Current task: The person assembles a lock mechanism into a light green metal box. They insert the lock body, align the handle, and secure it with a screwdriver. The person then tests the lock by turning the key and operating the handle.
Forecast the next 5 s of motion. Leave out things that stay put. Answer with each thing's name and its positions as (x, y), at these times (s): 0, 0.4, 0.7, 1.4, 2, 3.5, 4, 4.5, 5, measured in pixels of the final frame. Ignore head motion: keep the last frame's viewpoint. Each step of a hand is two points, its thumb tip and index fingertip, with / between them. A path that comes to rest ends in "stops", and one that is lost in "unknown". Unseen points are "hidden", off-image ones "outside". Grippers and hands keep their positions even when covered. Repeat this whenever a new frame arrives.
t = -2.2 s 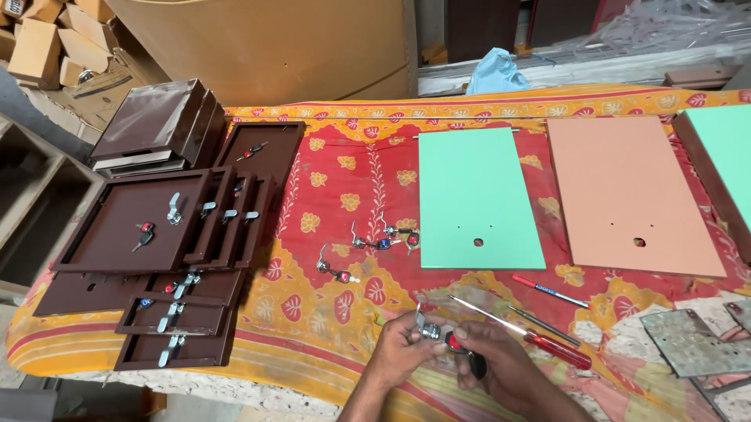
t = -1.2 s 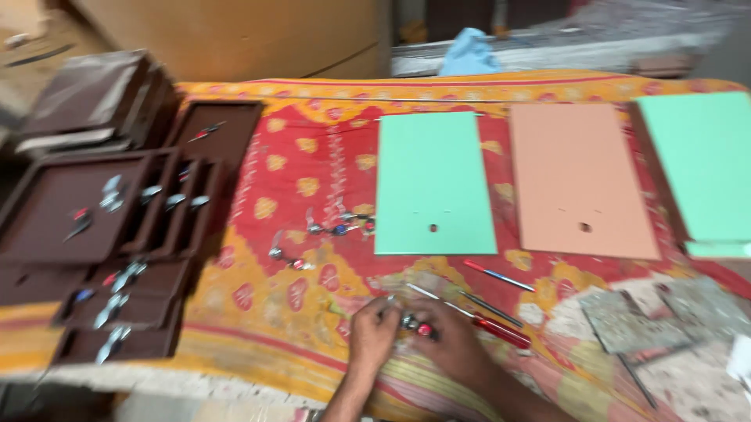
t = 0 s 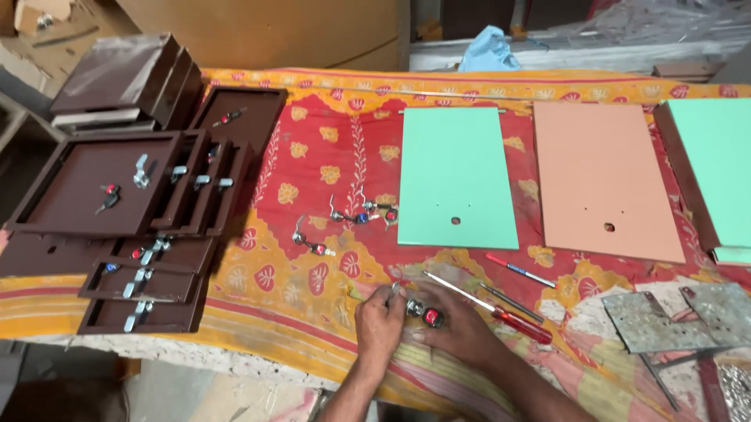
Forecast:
cam lock with keys: (421, 311) (397, 325) (331, 297) (345, 288) stops
chrome U-shaped handle: hidden hidden hidden hidden hidden (421, 302) (461, 297) (534, 307) (505, 307)
small white plastic packet: hidden hidden hidden hidden hidden (436, 314) (461, 315) (512, 333) (484, 340)
tray of screws: (732, 387) (732, 387) outside outside outside stops
left hand: (399, 292)/(396, 300) (384, 301)/(385, 299) (326, 273)/(327, 278) (331, 274)/(318, 271) (453, 287)/(447, 276) (424, 298)/(432, 293) (442, 301)/(444, 309) (494, 307)/(498, 309) (470, 330)/(471, 315)
right hand: (418, 339)/(419, 289) (453, 340)/(453, 315) outside outside outside (443, 332)/(452, 323) (470, 320)/(463, 304) (516, 328)/(499, 334) (493, 336)/(495, 341)

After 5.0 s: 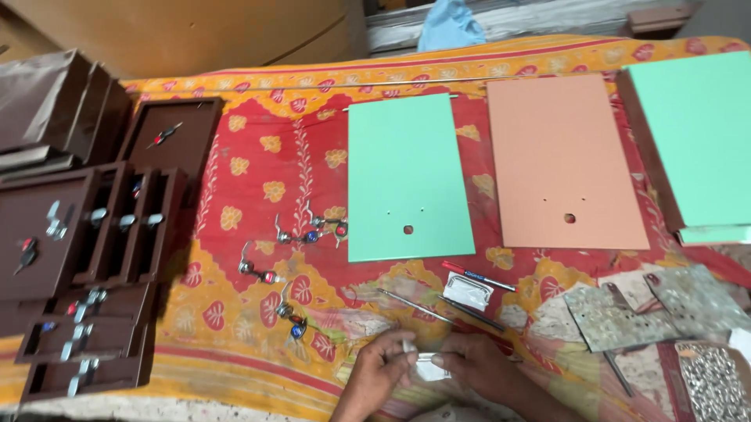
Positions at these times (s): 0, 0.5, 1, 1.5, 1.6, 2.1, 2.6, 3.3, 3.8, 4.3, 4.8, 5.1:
chrome U-shaped handle: (427, 354) (433, 312) (405, 306) (426, 311) (396, 312) stops
chrome U-shaped handle: (469, 286) (469, 286) (469, 286) (470, 292) (466, 297) (449, 321) (441, 339) (386, 289) (400, 308) (390, 295) (393, 289) (393, 289)
small white plastic packet: (431, 367) (444, 309) (742, 229) hidden hidden hidden hidden hidden hidden hidden hidden hidden
small white plastic packet: (467, 292) (467, 292) (467, 292) (469, 298) (464, 305) (444, 334) (447, 358) (470, 292) (523, 251) stops
red-handled screwdriver: (454, 324) (454, 324) (454, 324) (454, 324) (454, 324) (454, 324) (454, 324) (454, 324) (459, 328) (522, 352) stops
dark pointed metal punch: (473, 313) (473, 313) (473, 313) (473, 313) (473, 313) (473, 313) (473, 313) (473, 313) (473, 313) (465, 315) (449, 301) (473, 316)
left hand: (415, 359)/(417, 340) (416, 321)/(421, 313) (386, 312)/(388, 306) (434, 308)/(424, 297) (444, 304)/(437, 297) (430, 314)/(430, 329) (433, 331)/(439, 337) (380, 273)/(386, 280) (389, 319)/(383, 307) (376, 295)/(373, 294) (380, 312)/(377, 304) (391, 300)/(385, 295)
right hand: (439, 362)/(443, 365) (581, 306)/(571, 307) (655, 274)/(637, 295) (480, 303)/(492, 303) (478, 311)/(486, 312) (454, 342)/(454, 347) (454, 349)/(453, 360) (487, 281)/(495, 291) (465, 336)/(467, 326) (486, 321)/(490, 318) (456, 285)/(453, 293) (527, 300)/(519, 292)

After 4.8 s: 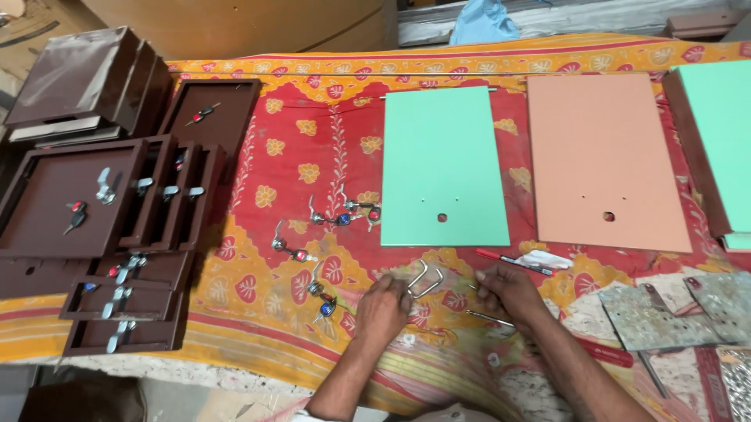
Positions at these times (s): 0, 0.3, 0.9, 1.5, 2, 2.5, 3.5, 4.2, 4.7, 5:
light green metal door panel: (442, 166) (442, 166) (442, 166) (442, 166) (442, 166) (435, 171) (442, 117) (395, 211) (391, 216) (395, 217)
chrome U-shaped handle: (418, 277) (418, 277) (418, 277) (418, 277) (422, 286) (428, 243) (427, 149) hidden hidden hidden
dark pointed metal punch: (478, 288) (496, 302) stops
small silver screw: hidden hidden hidden hidden hidden hidden (602, 312) (445, 216) (415, 188) (418, 191)
left hand: (407, 297)/(404, 290) (418, 286)/(412, 281) (403, 284)/(397, 280) (428, 301)/(423, 287) (418, 299)/(420, 293) (435, 242)/(420, 241) (458, 164)/(434, 146) (376, 153)/(393, 188) (383, 157)/(389, 189) (387, 162)/(394, 186)
right hand: (482, 275)/(478, 283) (554, 291)/(545, 284) (750, 382)/outside (721, 330)/(724, 329) (558, 300)/(547, 294) (475, 316)/(471, 309) (619, 321)/(608, 308) (455, 221)/(448, 212) (426, 195)/(420, 185) (425, 195)/(424, 187)

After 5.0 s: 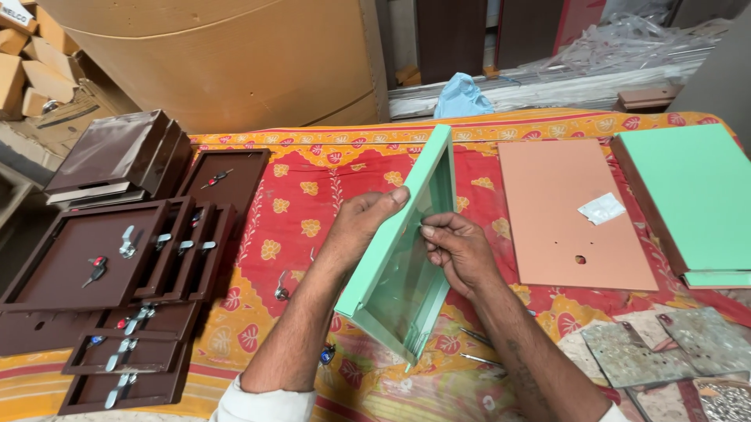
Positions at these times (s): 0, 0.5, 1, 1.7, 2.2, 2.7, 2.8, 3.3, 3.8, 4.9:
light green metal door panel: (402, 249) (451, 245) (504, 288) (523, 295) (490, 277) (485, 273) (480, 269) (489, 270) (518, 282) (495, 273)
chrome U-shaped handle: hidden (436, 212) (478, 241) (493, 266) (465, 255) (463, 256) (459, 254) (461, 253) (478, 259) (457, 243)
left hand: (400, 194)/(404, 217) (430, 224)/(433, 226) (475, 241)/(476, 245) (497, 250)/(487, 258) (466, 241)/(459, 250) (457, 242)/(455, 250) (455, 242)/(453, 251) (462, 240)/(457, 250) (478, 244)/(476, 252) (459, 233)/(462, 240)
right hand: (428, 229)/(427, 223) (469, 234)/(466, 230) (531, 255)/(523, 253) (557, 250)/(545, 242) (508, 257)/(503, 261) (490, 261)/(490, 261) (496, 255)/(489, 262) (497, 250)/(489, 257) (540, 249)/(535, 236) (514, 256)/(508, 254)

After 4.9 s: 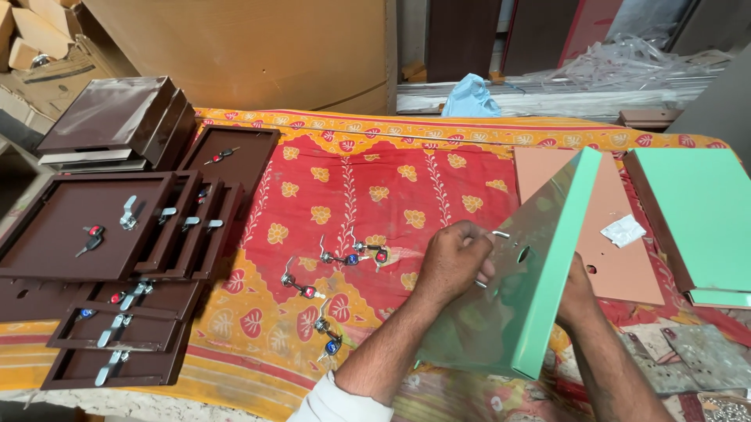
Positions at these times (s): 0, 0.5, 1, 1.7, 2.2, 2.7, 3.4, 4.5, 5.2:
light green metal door panel: (516, 281) (543, 292) (558, 295) (535, 282) (522, 277) (511, 264) (511, 266) (536, 280) (482, 238)
chrome U-shaped handle: (486, 249) (506, 257) (514, 264) (500, 259) (493, 256) (485, 249) (486, 251) (502, 256) (487, 188)
small silver screw: hidden (533, 254) (548, 257) hidden hidden hidden hidden hidden hidden
left hand: (491, 239)/(491, 246) (510, 244)/(510, 252) (514, 251)/(513, 262) (505, 245)/(497, 253) (495, 239)/(490, 249) (484, 236)/(482, 245) (483, 235)/(483, 243) (505, 243)/(499, 248) (517, 221)/(491, 182)
right hand: (533, 265)/(527, 263) (553, 248)/(540, 241) (581, 263)/(570, 255) (562, 264)/(556, 258) (535, 269)/(533, 255) (526, 253)/(521, 256) (523, 252)/(520, 251) (554, 252)/(547, 241) (522, 303)/(518, 306)

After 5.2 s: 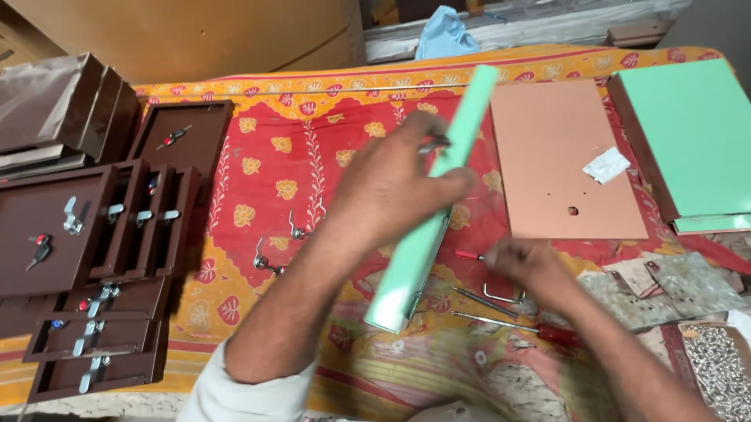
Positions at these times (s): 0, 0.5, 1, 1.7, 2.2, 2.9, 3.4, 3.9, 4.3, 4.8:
light green metal door panel: (432, 205) (372, 210) (378, 203) (380, 210) (373, 208) (371, 205) (371, 212) (373, 214) (375, 219) (373, 223)
chrome U-shaped handle: (432, 144) (329, 136) (336, 135) (349, 145) (349, 147) (338, 150) (337, 153) (340, 155) (350, 147) (344, 147)
dark pointed metal punch: (485, 302) (488, 292) (437, 192) (418, 212) (426, 180) (410, 207) (416, 251) (413, 254) (386, 249) (390, 263)
left hand: (468, 182)/(439, 136) (360, 144)/(337, 134) (367, 143)/(347, 137) (376, 149)/(357, 153) (372, 158)/(353, 163) (366, 157)/(349, 161) (367, 164)/(347, 169) (368, 164)/(349, 172) (371, 157)/(354, 160) (368, 152)/(354, 143)
right hand: (498, 258)/(495, 262) (512, 296)/(512, 296) (476, 206)/(467, 205) (436, 229)/(434, 211) (459, 178)/(452, 183) (428, 226)/(431, 216) (454, 258)/(447, 249) (447, 266)/(441, 258) (401, 250)/(420, 245) (412, 283)/(416, 268)

